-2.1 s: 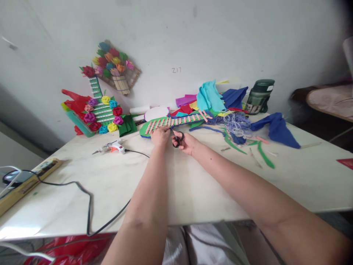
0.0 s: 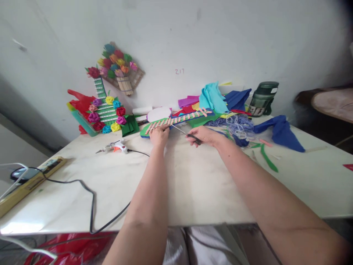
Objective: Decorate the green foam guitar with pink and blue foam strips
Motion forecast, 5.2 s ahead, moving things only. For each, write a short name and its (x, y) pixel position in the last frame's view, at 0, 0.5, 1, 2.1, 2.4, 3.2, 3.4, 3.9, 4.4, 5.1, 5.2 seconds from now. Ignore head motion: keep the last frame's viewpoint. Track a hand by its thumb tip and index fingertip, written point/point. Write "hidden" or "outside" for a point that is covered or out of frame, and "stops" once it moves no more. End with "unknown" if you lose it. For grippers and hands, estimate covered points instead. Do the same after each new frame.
black-handled scissors: (188, 135) (184, 133) (182, 132) (181, 134) (181, 137) (180, 138) (181, 138) (182, 137) (182, 136) (180, 138) (179, 140)
left hand: (168, 128)/(169, 125) (165, 129)/(166, 126) (161, 128)/(161, 125) unknown
right hand: (186, 140)/(188, 139) (190, 136)/(185, 133) (187, 135)/(182, 131) (186, 136)/(182, 134) (185, 139)/(184, 138) (186, 142)/(185, 142) (186, 141)/(185, 142) (187, 141)/(186, 142) (188, 139)/(185, 139) (186, 140)/(184, 139) (185, 142)/(183, 141)

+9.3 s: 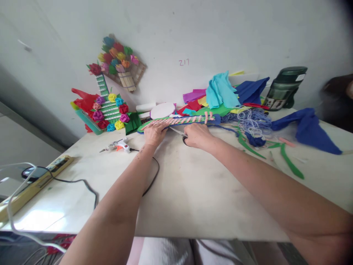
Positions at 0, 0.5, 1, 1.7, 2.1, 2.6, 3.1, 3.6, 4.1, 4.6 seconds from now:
black-handled scissors: (183, 135) (184, 134) (183, 135) (182, 135) (191, 131) (191, 132) (184, 139) (182, 138) stops
left hand: (167, 128)/(168, 123) (167, 128)/(168, 124) (168, 128)/(171, 124) (169, 129)/(173, 127) (170, 129)/(173, 127) (164, 136)/(166, 123) (164, 137)/(162, 128) stops
right hand: (188, 138)/(188, 137) (189, 138)/(188, 136) (187, 138)/(186, 136) (187, 138)/(185, 136) (196, 135)/(193, 129) (197, 136)/(196, 135) (188, 142)/(187, 140) (187, 141)/(186, 140) (187, 139)/(185, 138) (187, 138)/(185, 137)

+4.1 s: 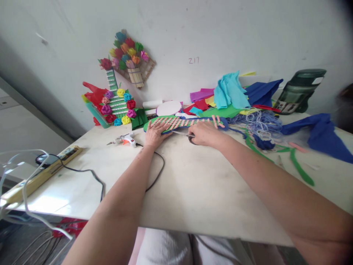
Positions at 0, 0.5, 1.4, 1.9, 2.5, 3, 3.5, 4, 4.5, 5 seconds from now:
left hand: (170, 132)/(170, 125) (171, 132)/(170, 125) (171, 132)/(170, 126) (170, 132)/(170, 125) (171, 132)/(170, 126) (170, 132)/(170, 126) (170, 132)/(170, 126) (173, 134)/(172, 123) (172, 133)/(176, 126) (175, 132)/(177, 126)
right hand: (193, 137)/(191, 136) (194, 136)/(192, 136) (194, 136)/(192, 136) (193, 138)/(192, 136) (193, 137)/(191, 135) (194, 138)/(192, 136) (195, 137)/(193, 136) (197, 138)/(195, 137) (193, 146)/(191, 144) (195, 145)/(197, 145)

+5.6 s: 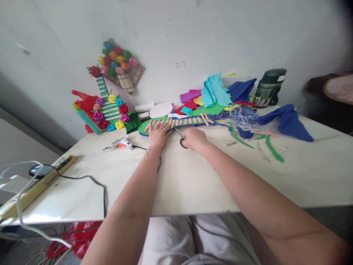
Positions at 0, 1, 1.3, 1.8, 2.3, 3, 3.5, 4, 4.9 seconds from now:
green and blue foam guitar with pink strips: (171, 123) (171, 123) (171, 123) (171, 123) (171, 123) (171, 123) (170, 124) (170, 125) (162, 120)
black-handled scissors: (181, 136) (178, 138) (177, 138) (177, 138) (175, 140) (189, 127) (204, 114) (213, 112) (217, 108)
left hand: (171, 131)/(173, 125) (171, 130)/(173, 126) (170, 130)/(173, 125) (170, 130)/(173, 125) (169, 131)/(174, 126) (171, 131)/(175, 125) (169, 130)/(173, 127) (186, 122)/(187, 127) (178, 124)/(176, 122)
right hand: (185, 141)/(185, 138) (181, 142)/(182, 140) (179, 143)/(179, 141) (179, 142)/(180, 141) (177, 146)/(178, 144) (188, 129)/(190, 131) (200, 115)/(201, 117) (209, 113)/(210, 114) (213, 110)/(214, 110)

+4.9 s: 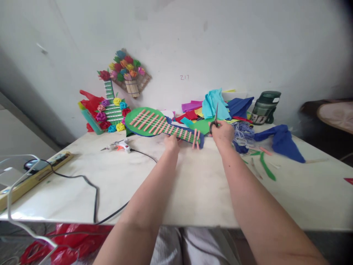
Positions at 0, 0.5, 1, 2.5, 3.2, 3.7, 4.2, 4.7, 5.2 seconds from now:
green and blue foam guitar with pink strips: (162, 127) (168, 130) (172, 129) (181, 128) (176, 129) stops
black-handled scissors: (215, 121) (207, 129) (195, 133) (192, 135) (195, 135) stops
left hand: (177, 133)/(175, 130) (168, 134)/(169, 132) (172, 133)/(173, 131) (175, 135)/(181, 136) (178, 140)/(181, 137) (178, 139)/(178, 135) (169, 130)/(173, 132) (177, 138)/(178, 136) (179, 139)/(180, 137)
right hand: (211, 123)/(213, 123) (199, 127)/(202, 125) (189, 139)/(193, 134) (186, 143)/(187, 137) (187, 138)/(189, 136) (191, 135)/(192, 134) (192, 135)/(193, 134) (191, 135)/(192, 135) (189, 135)/(190, 135)

